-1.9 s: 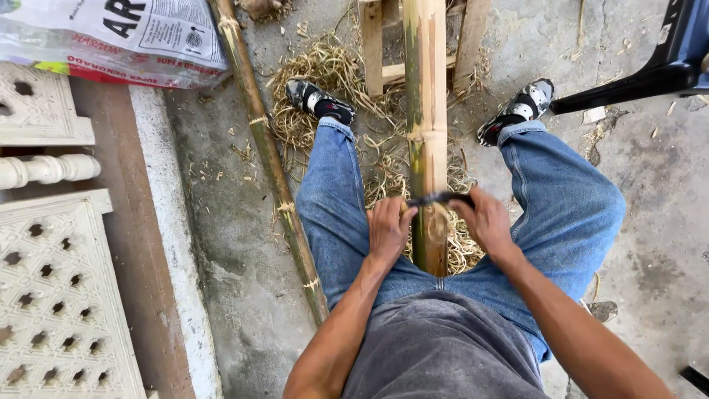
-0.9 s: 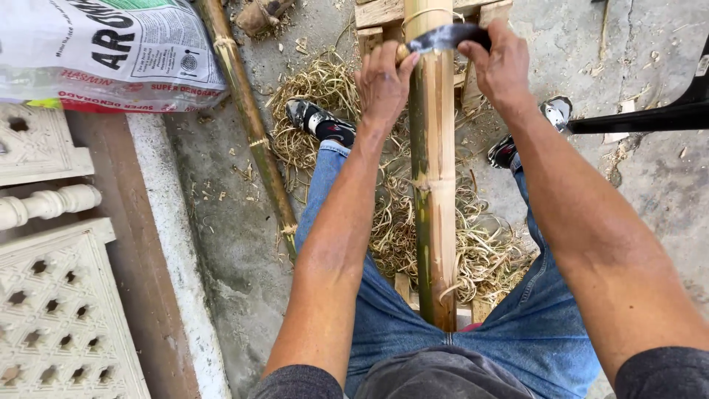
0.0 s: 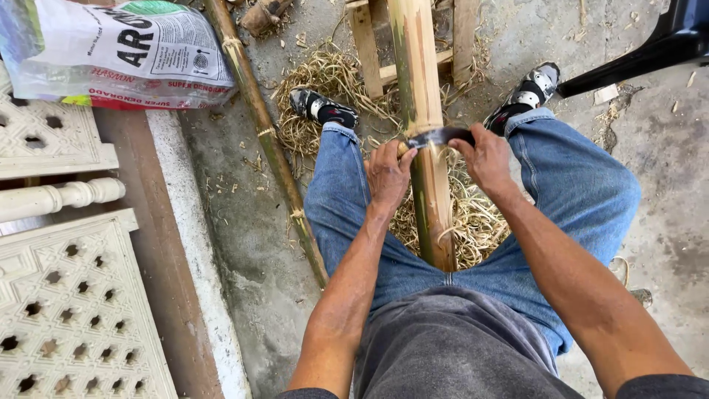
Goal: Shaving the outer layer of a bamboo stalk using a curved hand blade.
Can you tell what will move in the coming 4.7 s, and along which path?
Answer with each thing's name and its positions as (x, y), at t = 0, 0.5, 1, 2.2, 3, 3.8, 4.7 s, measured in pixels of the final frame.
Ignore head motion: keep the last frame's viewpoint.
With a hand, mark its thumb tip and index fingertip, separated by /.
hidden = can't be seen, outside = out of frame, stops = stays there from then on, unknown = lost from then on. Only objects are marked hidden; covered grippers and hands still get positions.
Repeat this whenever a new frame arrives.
curved hand blade: (434, 136) (432, 162) outside (442, 212) outside (444, 156) outside
left hand: (416, 151)/(401, 147) (413, 175)/(401, 173) outside (426, 219)/(413, 216) (392, 2)/(378, 6) (429, 169)/(412, 167) outside
right hand: (451, 141)/(470, 141) (453, 166)/(463, 170) unknown

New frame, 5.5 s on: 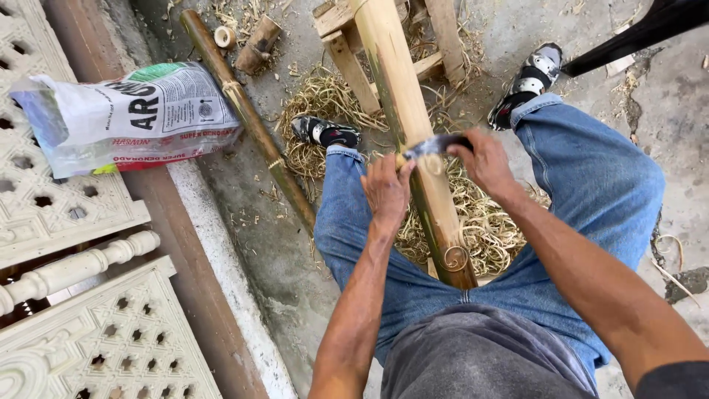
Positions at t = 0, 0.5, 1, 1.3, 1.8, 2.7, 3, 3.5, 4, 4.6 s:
curved hand blade: (430, 145) (431, 176) outside (397, 44) (432, 146) outside (388, 28) (436, 155) (428, 159) (426, 161)
left hand: (415, 164)/(398, 163) (415, 191)/(401, 188) outside (376, 64)/(362, 68) (413, 165)/(400, 168) (353, 6)/(338, 11) (374, 45)/(355, 51) (419, 173)/(403, 172) (409, 180)/(400, 187) (408, 178)/(398, 179)
right hand: (451, 150)/(462, 146) (455, 177)/(465, 178) unknown

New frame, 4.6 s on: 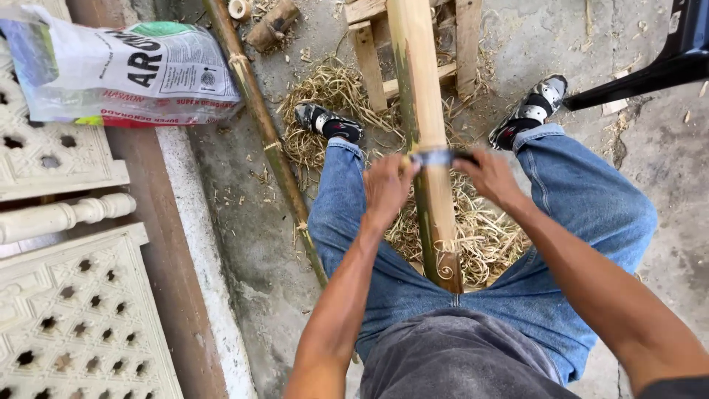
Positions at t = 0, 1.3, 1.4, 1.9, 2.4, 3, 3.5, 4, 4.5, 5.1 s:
curved hand blade: (436, 157) (402, 27) (406, 50) (428, 171) (407, 14) (423, 165) outside (412, 122) (405, 58) (416, 90)
left hand: (419, 171)/(407, 170) (383, 43)/(373, 48) (386, 64)/(374, 68) (403, 180)/(394, 185) (386, 38)/(375, 44) (399, 175)/(390, 170) (382, 5)/(368, 10) (393, 137)/(387, 144) (385, 78)/(379, 86) (396, 110)/(391, 113)
right hand: (459, 167)/(461, 167) (425, 22)/(439, 24) (431, 47)/(447, 53) (452, 172)/(469, 179) (428, 19)/(452, 21) (449, 170)/(471, 174) outside (432, 122)/(459, 130) (425, 57)/(451, 58) (440, 88)/(467, 97)

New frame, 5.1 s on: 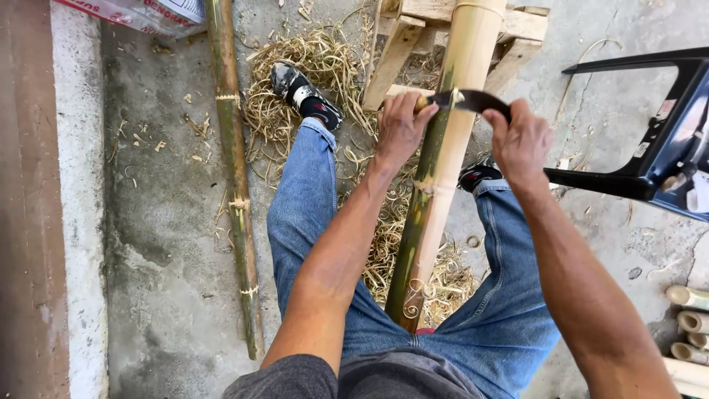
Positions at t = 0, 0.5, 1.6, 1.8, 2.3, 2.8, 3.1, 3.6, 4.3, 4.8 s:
curved hand blade: (463, 100) (439, 201) (447, 167) (441, 181) (434, 205) (432, 206) (429, 231) (427, 229) (431, 214) (381, 205)
left hand: (437, 110)/(424, 110) (414, 201)/(401, 200) (419, 184)/(405, 185) (415, 189)/(402, 191) (407, 212)/(400, 211) (409, 219)/(396, 220) (405, 235)/(393, 233) (407, 238)/(394, 231) (412, 223)/(397, 216) (357, 242)/(349, 248)
right hand: (489, 108)/(507, 127) (462, 207)/(479, 220) (464, 184)/(482, 193) (462, 188)/(480, 195) (457, 209)/(473, 216) (455, 220)/(468, 227) (449, 242)/(457, 244) (449, 240)/(464, 245) (453, 225)/(463, 230) (446, 279)/(460, 252)

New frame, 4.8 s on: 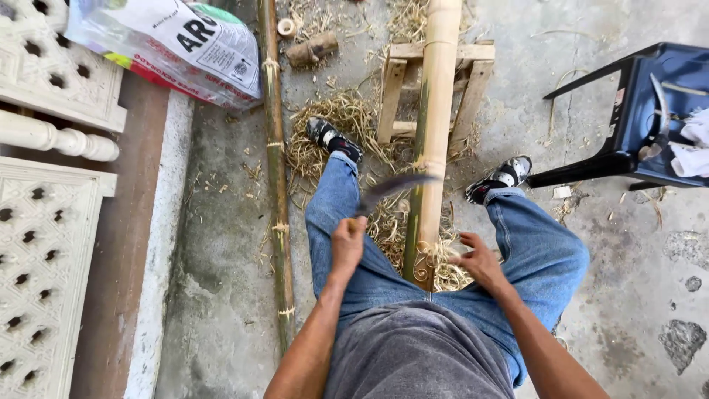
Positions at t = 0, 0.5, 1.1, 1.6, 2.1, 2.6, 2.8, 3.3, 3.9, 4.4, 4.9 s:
curved hand blade: (382, 190) (332, 170) (334, 173) (335, 182) (332, 184) (310, 171) (307, 168) (319, 153) (312, 154) (301, 135) (389, 131)
thick, partly shaved bamboo stalk: (433, 139) (433, 139) (433, 139) (433, 139) (433, 139) (433, 139) (433, 139) (426, 110) (426, 122) (431, 133) (432, 136)
bunch of curly bamboo shavings: (430, 255) (436, 262) (447, 265) (457, 281) (502, 276) hidden hidden hidden hidden hidden hidden
left hand: (366, 220)/(361, 231) (327, 211)/(336, 220) (330, 211)/(339, 221) (333, 215)/(341, 223) (331, 217)/(340, 226) (314, 215)/(324, 225) (310, 213)/(319, 221) (310, 200)/(321, 210) (306, 202)/(319, 210) (300, 189)/(314, 195) (365, 158)/(362, 172)
right hand: (449, 254)/(460, 234) (435, 241)/(429, 244) (440, 254)/(449, 252) (445, 269)/(456, 280) (488, 241)/(491, 253) (493, 224)/(503, 197) (438, 219)/(459, 206) (404, 203)/(441, 200) (405, 206)/(424, 200) (404, 204)/(437, 202) (413, 204)/(443, 202)

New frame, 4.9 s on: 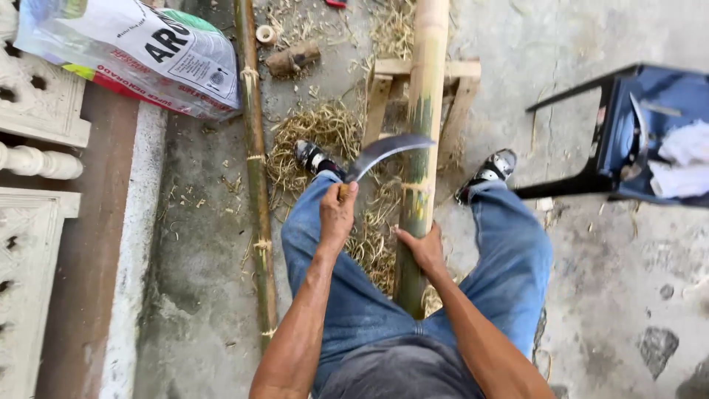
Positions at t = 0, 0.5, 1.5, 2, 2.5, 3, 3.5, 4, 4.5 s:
curved hand blade: (377, 152) (419, 127) (423, 116) (423, 167) (408, 167) (414, 201) (429, 46) (429, 136) (421, 131)
left hand: (354, 182)/(352, 195) (399, 136)/(390, 145) (407, 122)/(395, 122) (404, 173)/(392, 178) (390, 180)/(384, 187) (397, 204)/(387, 209) (413, 56)/(400, 60) (412, 139)/(399, 143) (408, 134)/(396, 143)
right hand: (405, 224)/(436, 217) (440, 128)/(446, 129) (444, 117)/(458, 126) (439, 169)/(457, 177) (430, 173)/(443, 178) (437, 205)/(443, 212) (447, 50)/(455, 51) (443, 140)/(457, 147) (441, 132)/(443, 139)

